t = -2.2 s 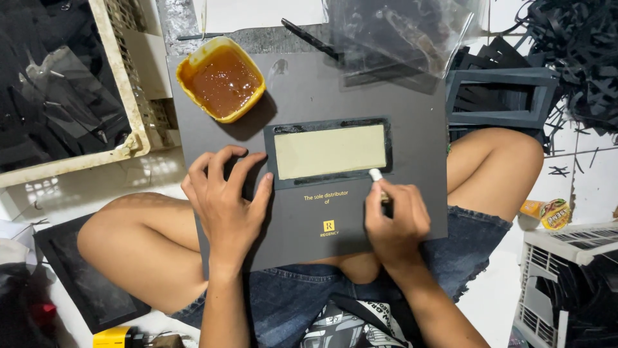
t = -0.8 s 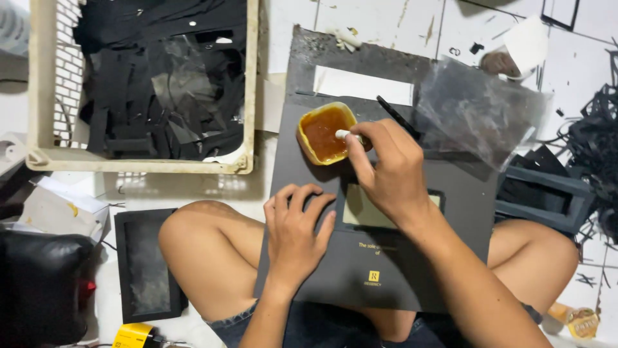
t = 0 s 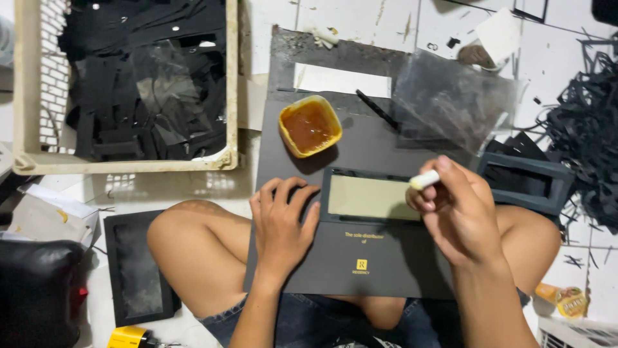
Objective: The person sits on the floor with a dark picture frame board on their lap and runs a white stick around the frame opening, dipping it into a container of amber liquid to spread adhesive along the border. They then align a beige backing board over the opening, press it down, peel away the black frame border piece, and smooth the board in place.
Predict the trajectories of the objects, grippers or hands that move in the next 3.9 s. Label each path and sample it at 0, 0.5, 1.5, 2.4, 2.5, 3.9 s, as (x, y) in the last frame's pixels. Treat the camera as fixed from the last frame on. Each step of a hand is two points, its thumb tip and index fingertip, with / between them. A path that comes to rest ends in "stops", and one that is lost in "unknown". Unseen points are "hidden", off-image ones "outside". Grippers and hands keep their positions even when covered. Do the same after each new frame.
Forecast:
white glue applicator stick: (432, 177) (414, 230) (416, 232) (339, 140) (325, 125) (353, 143)
right hand: (444, 157)/(424, 175) (418, 231)/(420, 227) (417, 228)/(416, 232) (340, 139)/(342, 136) (321, 122)/(325, 120) (359, 140)/(357, 137)

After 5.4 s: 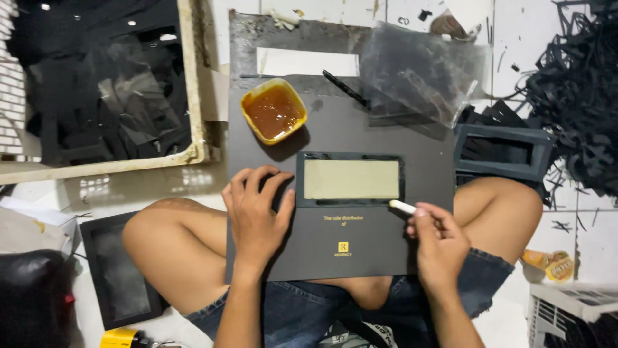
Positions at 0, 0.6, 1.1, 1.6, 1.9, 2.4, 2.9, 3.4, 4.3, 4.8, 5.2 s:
white glue applicator stick: (410, 210) (367, 216) (372, 213) (331, 212) (317, 215) (320, 214) (341, 200) (283, 107) (376, 155) (408, 178) (388, 191)
left hand: (291, 191)/(289, 175) (296, 190)/(293, 176) (296, 189)/(293, 176) (295, 192)/(291, 176) (285, 186)/(289, 176) (272, 192)/(279, 175) (261, 185)/(274, 173) (276, 186)/(279, 176) (276, 184)/(279, 175) (274, 189)/(274, 176) (273, 187)/(273, 174)
right hand: (421, 215)/(418, 208) (365, 218)/(370, 214) (371, 212)/(374, 212) (327, 213)/(330, 212) (314, 215)/(316, 217) (319, 218)/(321, 214) (347, 206)/(348, 203) (278, 104)/(283, 100) (385, 138)/(374, 147) (428, 173)/(422, 164) (408, 188)/(408, 178)

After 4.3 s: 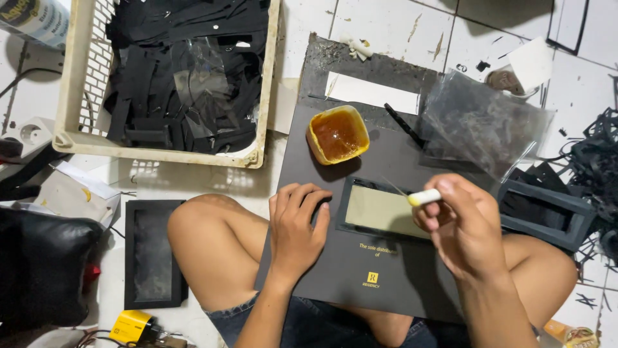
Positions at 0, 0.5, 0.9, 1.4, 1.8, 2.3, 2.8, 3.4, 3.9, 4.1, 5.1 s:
white glue applicator stick: (432, 195) (462, 222) (442, 232) (366, 189) (363, 185) (359, 192) (355, 197) (348, 221) (356, 186) (358, 182) (402, 188)
right hand: (445, 181)/(431, 188) (485, 223)/(479, 213) (463, 232)/(464, 223) (367, 189)/(369, 185) (362, 185)/(362, 182) (361, 193)/(360, 190) (354, 198)/(351, 197) (343, 220)/(342, 219) (357, 185)/(355, 185) (359, 181)/(359, 180) (404, 187)/(403, 186)

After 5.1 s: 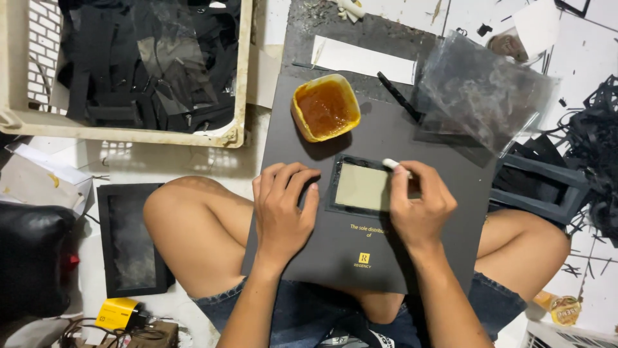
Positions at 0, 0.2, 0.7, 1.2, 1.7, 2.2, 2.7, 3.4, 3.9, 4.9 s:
white glue applicator stick: (399, 168) (381, 169) (481, 203) (406, 159) (373, 107) (394, 103) stops
black rectangular frame border: (380, 189) (380, 189) (380, 189) (380, 189) (380, 189) (380, 189) (380, 189) (418, 227) outside (393, 250)
left hand: (317, 183)/(320, 174) (317, 183)/(322, 174) (319, 190)/(322, 176) (318, 187)/(322, 180) (318, 185)/(323, 177) (323, 181)/(327, 160) (334, 169)/(337, 160) (377, 261)/(381, 256) outside (319, 241)/(330, 223)
right hand: (402, 167)/(400, 167) (386, 169)/(386, 169) (484, 215)/(496, 222) (402, 167)/(410, 155) (363, 119)/(369, 115) (454, 205)/(459, 190) (441, 198)/(439, 177) (457, 215)/(455, 209) (471, 244)/(462, 227) (433, 265)/(444, 233)

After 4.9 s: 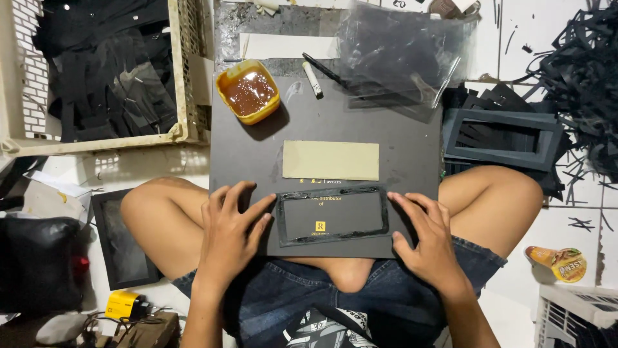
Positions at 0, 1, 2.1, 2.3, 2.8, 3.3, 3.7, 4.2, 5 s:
clear plastic sheet: hidden hidden hidden hidden (379, 86) (377, 125) (343, 186) (339, 217) (335, 215)
left hand: (269, 216)/(276, 198) (267, 207)/(276, 188) (269, 199)/(269, 199) (291, 189)/(291, 192) (336, 80)/(326, 79) (393, 132)/(391, 129) (284, 207)/(281, 210) (275, 238)/(277, 244) (281, 226)/(283, 224)
right hand: (395, 231)/(393, 195) (392, 224)/(393, 190) (414, 190)/(416, 185) (401, 148)/(403, 141) (380, 115)/(379, 105) (434, 154)/(406, 137) (431, 192)/(420, 180) (406, 231)/(398, 220) (392, 221)/(392, 217)

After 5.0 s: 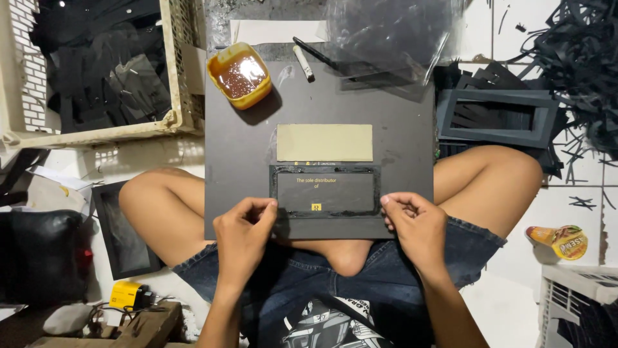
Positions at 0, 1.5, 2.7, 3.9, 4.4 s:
left hand: (274, 208)/(276, 206) (274, 202)/(275, 199) (271, 200)/(273, 197) (273, 202)/(265, 204) (261, 192)/(273, 176)
right hand: (386, 201)/(386, 198) (382, 191)/(383, 197) (381, 185)/(390, 193) (382, 185)/(390, 191) (381, 184)/(379, 182)

